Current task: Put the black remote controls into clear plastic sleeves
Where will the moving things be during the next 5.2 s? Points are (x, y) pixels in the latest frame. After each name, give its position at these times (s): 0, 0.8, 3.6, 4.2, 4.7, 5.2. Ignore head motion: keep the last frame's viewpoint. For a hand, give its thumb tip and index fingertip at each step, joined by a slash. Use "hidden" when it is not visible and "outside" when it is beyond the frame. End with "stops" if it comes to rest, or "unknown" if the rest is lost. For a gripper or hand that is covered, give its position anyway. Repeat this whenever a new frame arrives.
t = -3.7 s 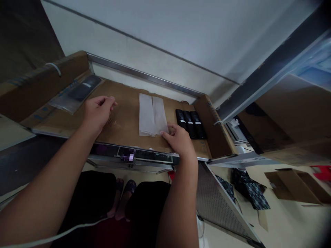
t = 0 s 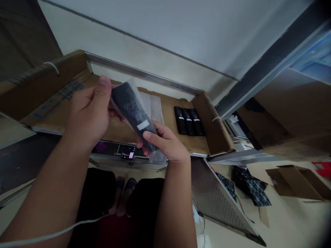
black remote control: (138, 118) (135, 125) (172, 121) stops
clear plastic sleeve: (140, 122) (134, 123) hidden (100, 124) (102, 120) (110, 118)
left hand: (109, 71)/(124, 101) (111, 80)/(106, 113) unknown
right hand: (141, 133)/(142, 135) (134, 156)/(137, 145) (172, 132)/(174, 122) (171, 113)/(169, 113) (109, 130)/(114, 136) (137, 122)/(142, 130)

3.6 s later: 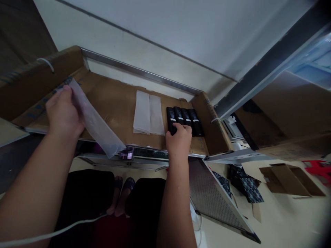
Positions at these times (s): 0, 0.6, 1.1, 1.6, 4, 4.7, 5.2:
clear plastic sleeve: hidden (98, 125) (101, 122) (109, 119) (149, 113) stops
right hand: (171, 132)/(173, 123) (171, 114)/(169, 114) (109, 133)/(113, 138) (137, 124)/(142, 131) (189, 114)/(190, 128) (191, 120)/(187, 130) (192, 121)/(186, 129)

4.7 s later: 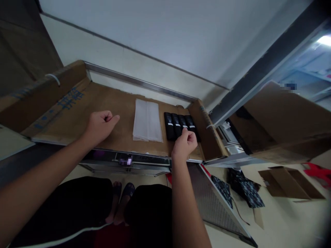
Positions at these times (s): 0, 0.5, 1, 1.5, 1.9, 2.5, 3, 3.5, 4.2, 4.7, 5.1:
clear plastic sleeve: (148, 121) (148, 121) (148, 121) (148, 121) (151, 121) (130, 156) (125, 158) (125, 163) (122, 161) (112, 154) (121, 154)
left hand: (120, 117)/(106, 124) (121, 116)/(112, 123) (123, 114)/(115, 121) (124, 115)/(116, 122) (123, 119)/(120, 112) (138, 159)/(148, 132) (148, 162)/(151, 159) (144, 163)/(150, 157) (147, 157)/(146, 155) (137, 138)/(133, 135) (145, 148)/(142, 142)
right hand: (187, 127)/(184, 137) (188, 128)/(183, 135) (161, 135)/(162, 131) (154, 138)/(152, 138) (157, 132)/(153, 131) (147, 157)/(140, 156) (147, 162)/(138, 149) (147, 157)/(140, 162) (144, 148)/(138, 154) (168, 135)/(175, 134) (165, 137)/(172, 141)

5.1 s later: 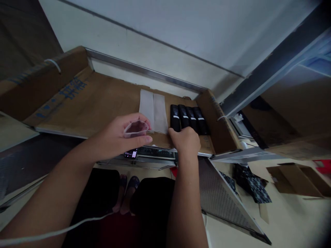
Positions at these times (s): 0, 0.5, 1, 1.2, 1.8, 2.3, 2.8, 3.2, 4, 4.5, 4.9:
black remote control: (175, 119) (179, 118) (184, 125) (180, 132) (180, 135) (180, 142) hidden (155, 118) (161, 121) (163, 121) (159, 123)
clear plastic sleeve: (126, 145) (129, 139) (135, 132) (134, 132) (135, 134) (100, 150) (116, 169) (120, 173) (143, 166) (145, 159) (143, 160)
left hand: (153, 138)/(149, 132) (153, 133)/(146, 131) (157, 135)/(149, 132) (155, 136)/(151, 130) (149, 138)/(146, 130) (149, 143)/(149, 135) (161, 146)/(157, 148) (153, 145)/(152, 146) (154, 135)/(161, 121) (150, 134)/(151, 134) (149, 133)/(149, 135)
right hand: (172, 129)/(179, 134) (177, 125)/(178, 132) (216, 123)/(219, 142) (209, 126)/(215, 144) (205, 131)/(212, 147) (197, 128)/(208, 146) (167, 125)/(171, 118) (143, 123)/(141, 118) (160, 114)/(159, 111) (165, 113)/(164, 112) (159, 117)/(158, 115)

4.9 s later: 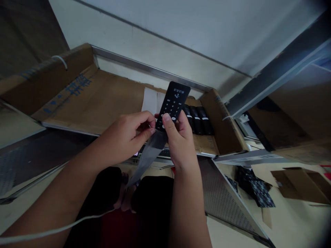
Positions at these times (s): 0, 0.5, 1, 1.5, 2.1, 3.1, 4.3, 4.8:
black remote control: (168, 117) (169, 130) (167, 140) (163, 145) (147, 152) (180, 130) (116, 104) (130, 122)
clear plastic sleeve: (147, 157) (138, 154) (144, 160) (145, 160) (149, 151) (212, 123) (124, 114) (133, 126)
left hand: (154, 130)/(153, 132) (155, 131)/(156, 132) (160, 137)/(161, 139) (161, 137)/(164, 140) (161, 135)/(164, 137) (158, 142)/(167, 137) (125, 97)/(103, 74) (112, 85)/(112, 88)
right hand: (164, 114)/(163, 112) (166, 129)/(166, 125) (165, 142)/(165, 131) (167, 150)/(168, 133) (167, 147)/(167, 133) (227, 118)/(215, 119) (148, 128)/(145, 116) (140, 141)/(144, 142)

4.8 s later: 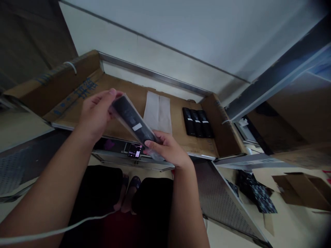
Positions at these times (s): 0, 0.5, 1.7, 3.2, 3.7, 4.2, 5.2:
black remote control: (134, 124) (137, 126) hidden (97, 90) stops
clear plastic sleeve: (138, 128) (141, 130) hidden (92, 96) stops
left hand: (119, 90)/(119, 93) (126, 97)/(127, 99) unknown
right hand: (144, 142)/(147, 143) (148, 144)/(150, 145) (173, 121)/(171, 122) unknown

